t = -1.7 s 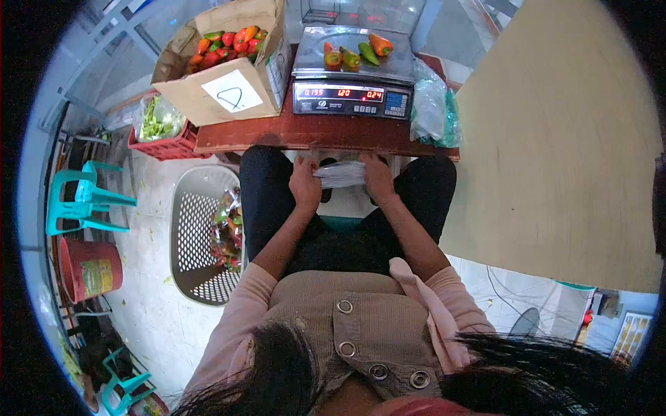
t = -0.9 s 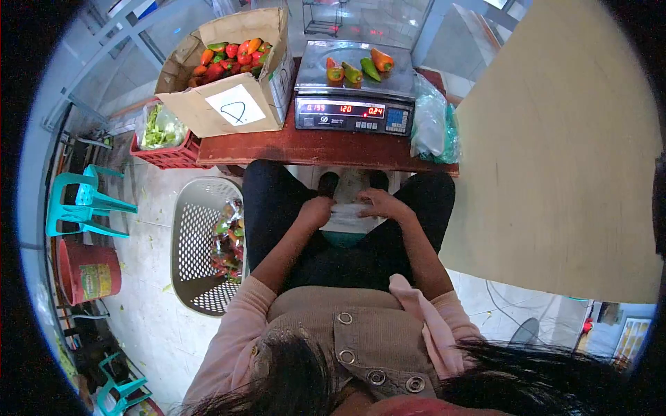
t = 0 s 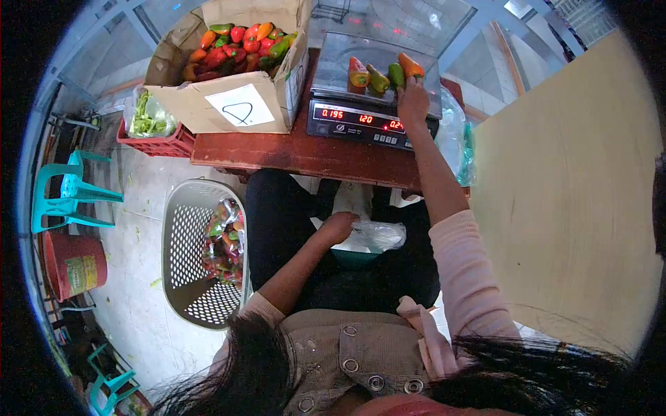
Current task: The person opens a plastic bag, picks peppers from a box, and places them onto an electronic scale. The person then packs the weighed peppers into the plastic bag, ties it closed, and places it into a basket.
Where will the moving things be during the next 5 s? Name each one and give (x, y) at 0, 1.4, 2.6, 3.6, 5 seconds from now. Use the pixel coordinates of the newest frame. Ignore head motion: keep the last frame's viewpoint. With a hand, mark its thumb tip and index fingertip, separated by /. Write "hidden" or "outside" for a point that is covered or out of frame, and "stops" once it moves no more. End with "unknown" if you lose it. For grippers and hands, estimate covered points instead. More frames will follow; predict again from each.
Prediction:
clear plastic bag: (375, 236) (375, 238) (414, 211) (409, 196) (375, 241)
green pepper: (396, 76) (436, 171) hidden hidden hidden
small red pepper: hidden hidden (243, 30) (233, 34) (405, 92)
left hand: (347, 228)/(357, 220) (351, 227)/(357, 224) (392, 205)/(395, 201) (390, 194)/(397, 187) (351, 230)/(358, 221)
right hand: (399, 87)/(410, 81) (448, 160)/(437, 157) (257, 25)/(251, 22) (231, 43)/(226, 36) (435, 72)/(440, 65)

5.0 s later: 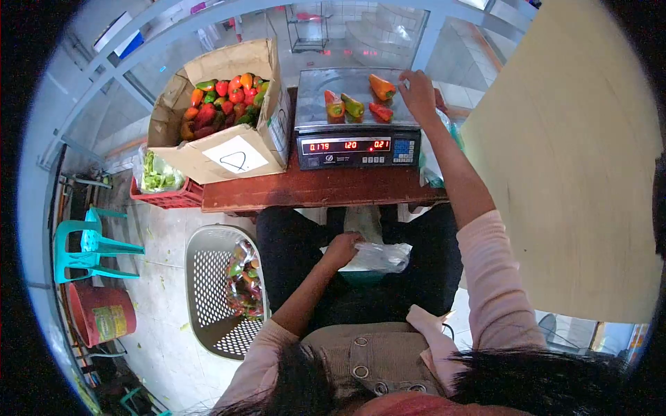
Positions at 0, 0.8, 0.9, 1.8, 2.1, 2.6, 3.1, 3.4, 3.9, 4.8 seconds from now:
clear plastic bag: (380, 257) (379, 250) (376, 246) (294, 247) (329, 227) (343, 232) (339, 234) (338, 234) (335, 238) (326, 234)
large orange pepper: (382, 87) (389, 69) (390, 91) (305, 248) (327, 221) (357, 236) (345, 237) (339, 238) (330, 240) (324, 235)
pair of red-yellow and green peppers: (343, 106) (343, 106) (343, 106) (343, 106) (343, 106) (343, 106) (343, 106) (343, 106) (337, 105) (353, 217)
left hand: (356, 250)/(361, 241) (360, 239)/(363, 233) (358, 232)/(361, 225) (289, 252)/(285, 243) (330, 250)/(328, 244) (331, 246)/(330, 241) (326, 240)/(324, 235) (326, 241)/(325, 233) (325, 234)/(324, 227) (314, 224)/(312, 221)
right hand: (402, 85)/(404, 77) (399, 63)/(385, 66) (403, 86)/(386, 86) (306, 262)/(302, 240) (339, 221)/(331, 215) (359, 222)/(348, 220) (331, 242)/(332, 226) (337, 247)/(331, 236) (330, 119)/(327, 92) (362, 218)/(350, 205)

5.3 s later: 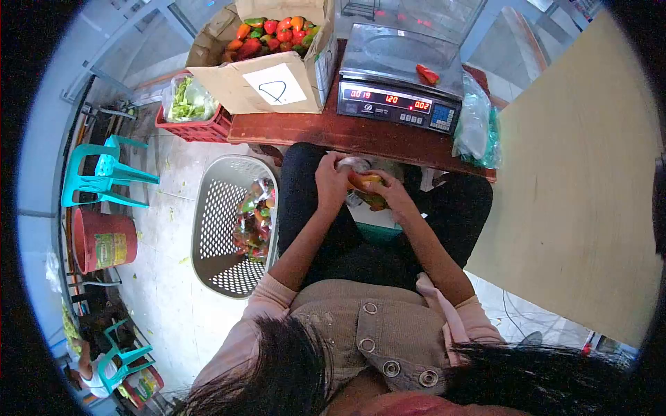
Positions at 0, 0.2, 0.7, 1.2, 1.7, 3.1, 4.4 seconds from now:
clear plastic bag: (355, 170) (357, 165) (341, 159) (343, 147) (356, 144) (344, 161) (402, 174)
large orange pepper: hidden hidden hidden (344, 149) (341, 142) (329, 170) hidden
pair of red-yellow and green peppers: (367, 188) (363, 184) (351, 171) (337, 157) (345, 156) (350, 172) hidden
left hand: (345, 165)/(345, 160) (362, 174)/(359, 160) (343, 160)/(341, 157) (321, 133)/(325, 131) (330, 131)/(332, 131) (312, 141)/(315, 142) (379, 194)/(391, 184)
right hand: (367, 181)/(365, 175) (373, 164)/(361, 162) (342, 162)/(334, 155) (357, 160)/(363, 157) (422, 76)/(425, 60) (369, 169)/(371, 156) (384, 224)/(377, 162)

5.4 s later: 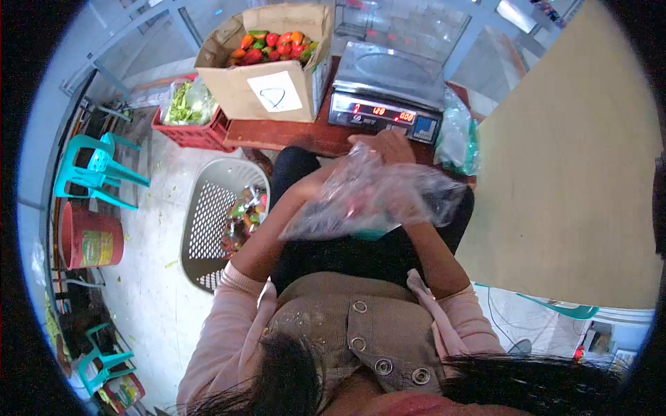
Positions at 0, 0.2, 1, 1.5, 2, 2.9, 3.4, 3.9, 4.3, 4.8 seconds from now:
clear plastic bag: (364, 198) (349, 197) (373, 215) (375, 222) (370, 198) (362, 200) (326, 148) (390, 236) (398, 127) (416, 194)
large orange pepper: hidden hidden (392, 215) (397, 225) (388, 191) hidden hidden (430, 208) hidden hidden
pair of red-yellow and green peppers: hidden hidden (366, 223) (368, 229) (371, 204) hidden hidden (392, 245) (397, 129) (415, 198)
small red pepper: hidden hidden (346, 235) (349, 234) (355, 216) hidden hidden (359, 262) hidden hidden
left hand: (363, 201)/(369, 157) (357, 209)/(358, 175) (369, 184)/(378, 184) (380, 181)/(384, 190) (367, 162)/(368, 179) (358, 193)/(366, 184) (331, 182)/(335, 171) (411, 208)/(412, 189) (374, 100)/(368, 109) (417, 176)/(412, 162)
right hand: (360, 166)/(355, 147) (356, 169)/(348, 150) (391, 119)/(392, 142) (390, 124)/(390, 144) (409, 107)/(402, 117) (365, 198)/(360, 165) (388, 214)/(386, 234) (437, 139)/(438, 138) (369, 159)/(359, 163) (444, 158)/(440, 156)

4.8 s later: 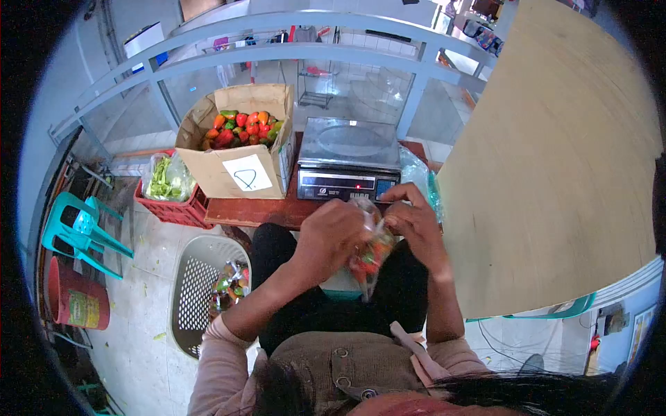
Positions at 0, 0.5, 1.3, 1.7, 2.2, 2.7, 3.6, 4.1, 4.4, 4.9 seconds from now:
clear plastic bag: (369, 253) (404, 250) (404, 263) (361, 238) (398, 257) (359, 231) (348, 232) (341, 223) (347, 212) (337, 212)
large orange pepper: hidden hidden (379, 283) (398, 262) (420, 237) hidden hidden hidden hidden hidden
pair of red-yellow and green peppers: (369, 256) (407, 251) (410, 263) (404, 262) (397, 260) hidden hidden hidden hidden hidden
small red pepper: hidden hidden (437, 249) (411, 263) (379, 279) hidden hidden hidden hidden hidden
left hand: (367, 238)/(361, 228) (393, 211)/(389, 202) (393, 218)/(383, 214) (352, 235)/(350, 226) (381, 227)/(375, 221) (355, 223)/(350, 220) (337, 222)/(333, 225) (337, 216)/(333, 214) (342, 207)/(340, 202) (337, 216)/(336, 205)
right hand: (389, 218)/(387, 217) (370, 236)/(361, 251) (383, 220)/(366, 225) (374, 234)/(380, 239) (372, 242)/(353, 247) (368, 239)/(370, 241) (343, 232)/(340, 243) (350, 205)/(346, 215) (351, 198)/(351, 205) (341, 204)/(343, 201)

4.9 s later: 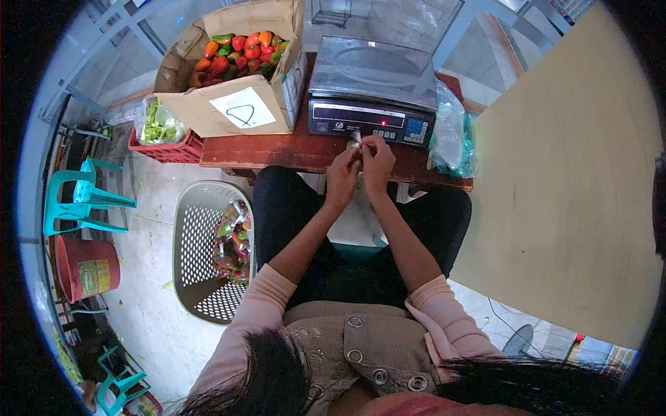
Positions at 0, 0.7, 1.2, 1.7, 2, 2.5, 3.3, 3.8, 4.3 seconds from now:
clear plastic bag: (357, 158) (354, 167) (356, 166) (359, 167) (371, 161) (364, 162) (378, 167) (376, 195) (347, 277)
left hand: (357, 163)/(357, 149) (351, 159)/(350, 150) (353, 153)/(350, 148) (353, 151)/(351, 147) (362, 150)/(362, 143) (357, 151)/(358, 146) (376, 154)/(376, 145) (374, 179)/(379, 170) (348, 279)/(355, 265)
right hand: (363, 148)/(366, 144) (357, 151)/(361, 150) (358, 154)/(361, 149) (359, 150)/(362, 145) (367, 149)/(372, 143) (364, 149)/(365, 145) (384, 143)/(387, 143) (393, 163)/(386, 173) (360, 273)/(365, 280)

